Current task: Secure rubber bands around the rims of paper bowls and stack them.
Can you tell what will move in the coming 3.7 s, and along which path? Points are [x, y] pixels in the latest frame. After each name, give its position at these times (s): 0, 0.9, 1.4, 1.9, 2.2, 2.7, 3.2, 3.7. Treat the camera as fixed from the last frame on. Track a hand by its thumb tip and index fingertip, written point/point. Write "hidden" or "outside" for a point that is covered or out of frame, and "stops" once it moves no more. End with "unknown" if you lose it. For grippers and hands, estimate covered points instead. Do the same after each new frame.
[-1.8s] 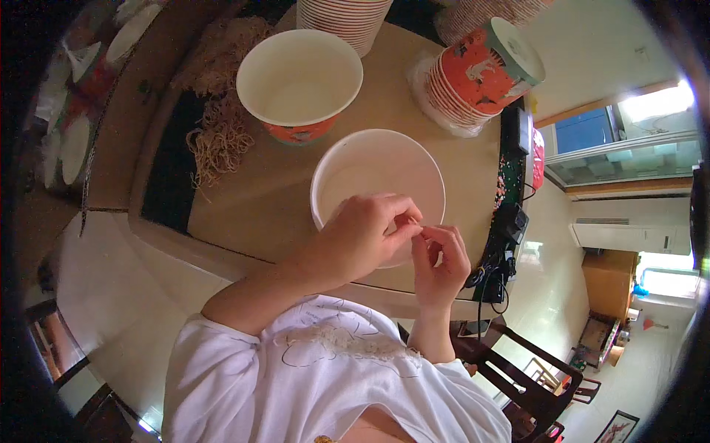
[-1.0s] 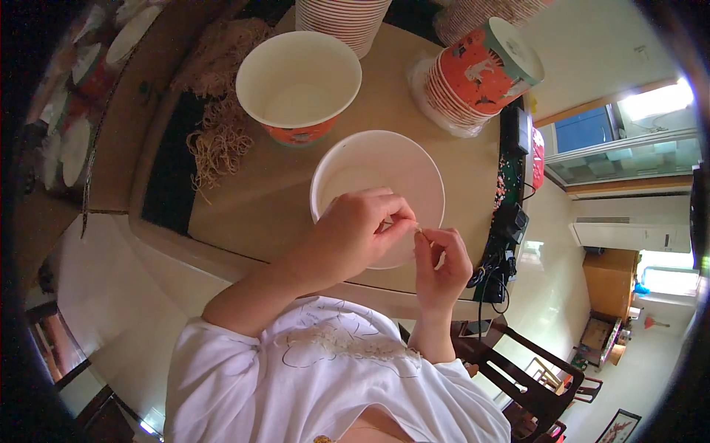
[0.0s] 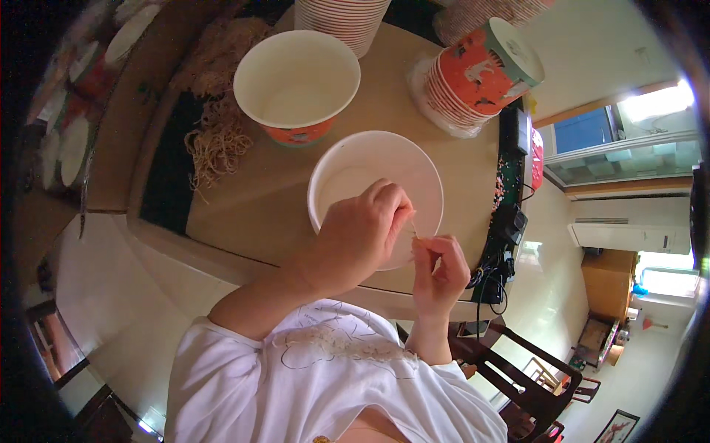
orange paper bowl with white inside: [373, 193] [373, 193] [401, 205] [405, 192] [408, 195] [415, 200] [426, 205] [418, 203]
thin tan string band: [415, 229] [431, 244] [425, 230] [418, 253] [419, 246] [408, 252] [418, 250] [405, 257]
left hand: [408, 212]/[399, 210] [422, 246]/[419, 242] [421, 200]/[419, 189] [407, 267]/[408, 247] [399, 263]/[397, 249] [379, 254]/[390, 244] [400, 268]/[405, 255] [389, 261]/[390, 252]
right hand: [418, 243]/[421, 244] [422, 255]/[428, 251] [421, 266]/[423, 263] [426, 255]/[431, 256] [438, 241]/[441, 237] [435, 255]/[431, 242] [429, 255]/[427, 245] [413, 267]/[419, 257]

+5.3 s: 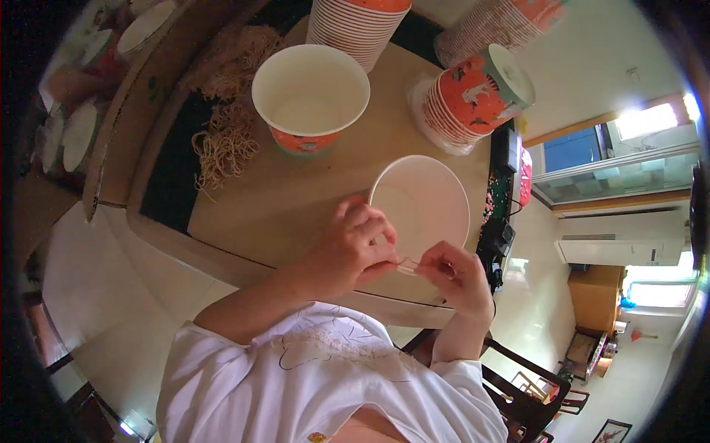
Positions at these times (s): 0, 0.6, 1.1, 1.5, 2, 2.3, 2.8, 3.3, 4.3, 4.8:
orange paper bowl with white inside: [417, 213] [393, 225] [381, 199] stops
thin tan string band: [407, 262] [492, 235] [468, 227] [465, 236] [453, 248] [435, 277] [457, 252] [450, 252] [441, 253] [443, 256]
left hand: [387, 269]/[385, 261] [364, 254]/[339, 245] [345, 195]/[349, 191] [431, 248]/[451, 231] [421, 267]/[424, 257] [408, 289]/[400, 286] [415, 267]/[435, 245] [447, 254]/[439, 259] [435, 260]/[434, 255] [437, 259]/[436, 254]
right hand: [419, 271]/[423, 265] [520, 231]/[521, 220] [510, 243]/[511, 234] [513, 254]/[508, 251] [480, 248]/[488, 238] [461, 247]/[465, 236] [458, 284]/[462, 282] [433, 279]/[435, 280] [446, 256]/[452, 255] [449, 252]/[442, 253]

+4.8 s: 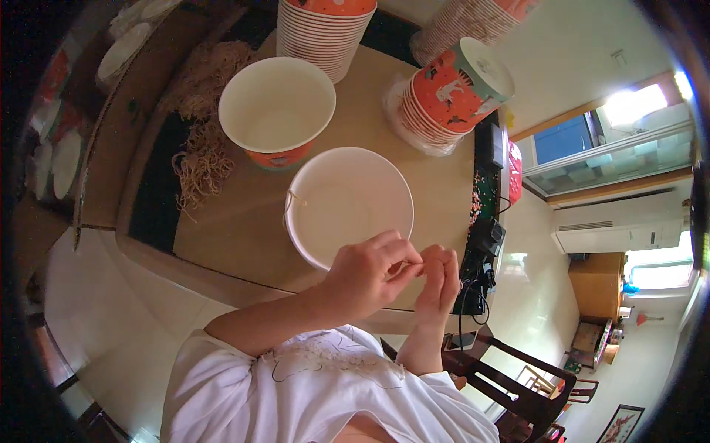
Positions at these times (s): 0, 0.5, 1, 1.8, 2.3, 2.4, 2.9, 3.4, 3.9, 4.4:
orange paper bowl with white inside: [349, 208] [349, 208] [349, 208] [357, 204] [372, 209] [372, 208] [373, 209] [364, 213] [375, 222] [374, 222]
thin tan string band: [423, 264] [422, 259] [408, 263] [395, 240] [393, 243] [394, 244] [398, 248] [395, 247] [407, 254] [411, 253]
left hand: [416, 268]/[413, 263] [409, 272]/[410, 267] [413, 271]/[415, 261] [383, 247]/[387, 229] [382, 256]/[391, 236] [382, 256]/[390, 237] [386, 253]/[391, 243] [393, 236]/[392, 236] [404, 244]/[399, 244] [411, 263]/[400, 256]
right hand: [430, 259]/[423, 260] [423, 261]/[425, 258] [426, 261]/[429, 261] [402, 242]/[414, 235] [399, 248]/[413, 236] [399, 249]/[412, 237] [397, 253]/[410, 242] [383, 303]/[392, 285] [408, 266]/[411, 255] [410, 258]/[416, 254]

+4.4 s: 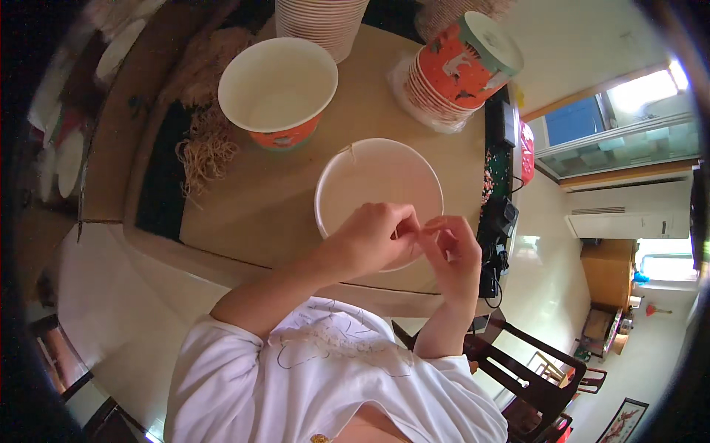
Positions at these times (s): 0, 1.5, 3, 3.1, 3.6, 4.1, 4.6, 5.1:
orange paper bowl with white inside: [378, 198] [406, 144] [370, 203] [369, 196] [361, 196] [354, 196] stops
thin tan string band: [420, 233] [412, 166] [405, 239] [402, 234] [383, 201] [409, 242] stops
left hand: [420, 243]/[409, 236] [383, 210]/[386, 196] [395, 240]/[392, 232] [387, 229]/[384, 225] [408, 252]/[428, 196] [408, 246]/[407, 218] [409, 247]/[399, 244] [402, 246]/[396, 244]
right hand: [419, 238]/[425, 233] [424, 178]/[424, 183] [418, 228]/[415, 225] [419, 228]/[416, 226] [420, 228]/[419, 227] [416, 230]/[419, 227] [423, 234]/[426, 239] [420, 242]/[424, 239]

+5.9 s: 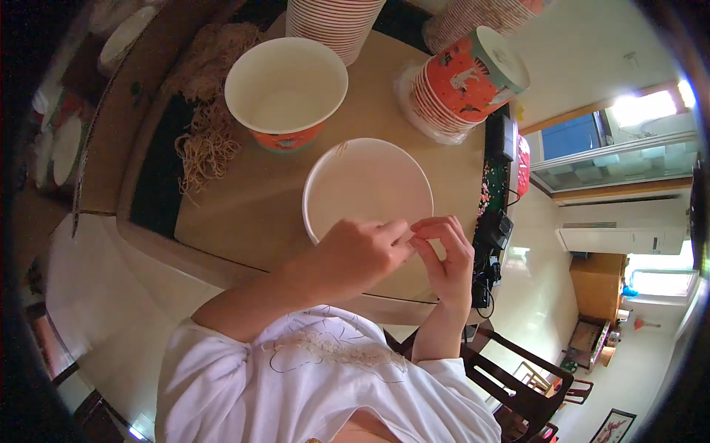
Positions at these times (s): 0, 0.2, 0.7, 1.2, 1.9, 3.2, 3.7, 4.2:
thin tan string band: [410, 236] [409, 240] [409, 254] [410, 250] [408, 242] stops
left hand: [399, 258]/[394, 252] [402, 260]/[394, 253] [404, 255]/[396, 252] [406, 253]/[397, 253] [401, 246]/[396, 244] [408, 231]/[405, 232] [409, 243]/[403, 241] [409, 234]/[401, 231]
right hand: [411, 242]/[418, 236] [412, 249]/[417, 242] [403, 265]/[412, 260] [400, 259]/[413, 258] [403, 254]/[412, 249] [403, 252]/[411, 252] [407, 251]/[414, 254] [406, 256]/[413, 258]

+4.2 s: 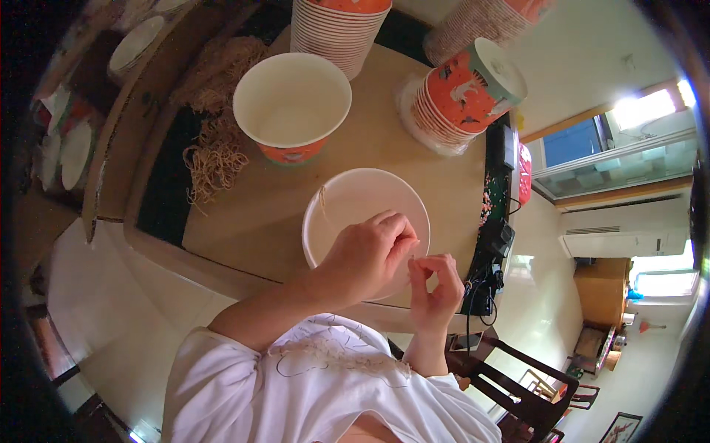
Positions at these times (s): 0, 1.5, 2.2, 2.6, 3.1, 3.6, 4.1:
orange paper bowl with white inside: [365, 223] [388, 243] [371, 277] [371, 281] [384, 264] [575, 77] [488, 86]
thin tan string band: [415, 253] [446, 248] [307, 261] [310, 265] [401, 235] [437, 166] [457, 125]
left hand: [412, 244]/[403, 241] [354, 217]/[363, 184] [350, 218]/[348, 223] [351, 223]/[343, 223] [354, 240]/[344, 199] [564, 59]/outside [406, 201]/[413, 189]
right hand: [409, 266]/[416, 267] [459, 234]/[469, 219] [421, 241]/[415, 238] [405, 257]/[393, 243] [433, 238]/[413, 222] [597, 81]/[600, 64] [484, 161]/[487, 160]

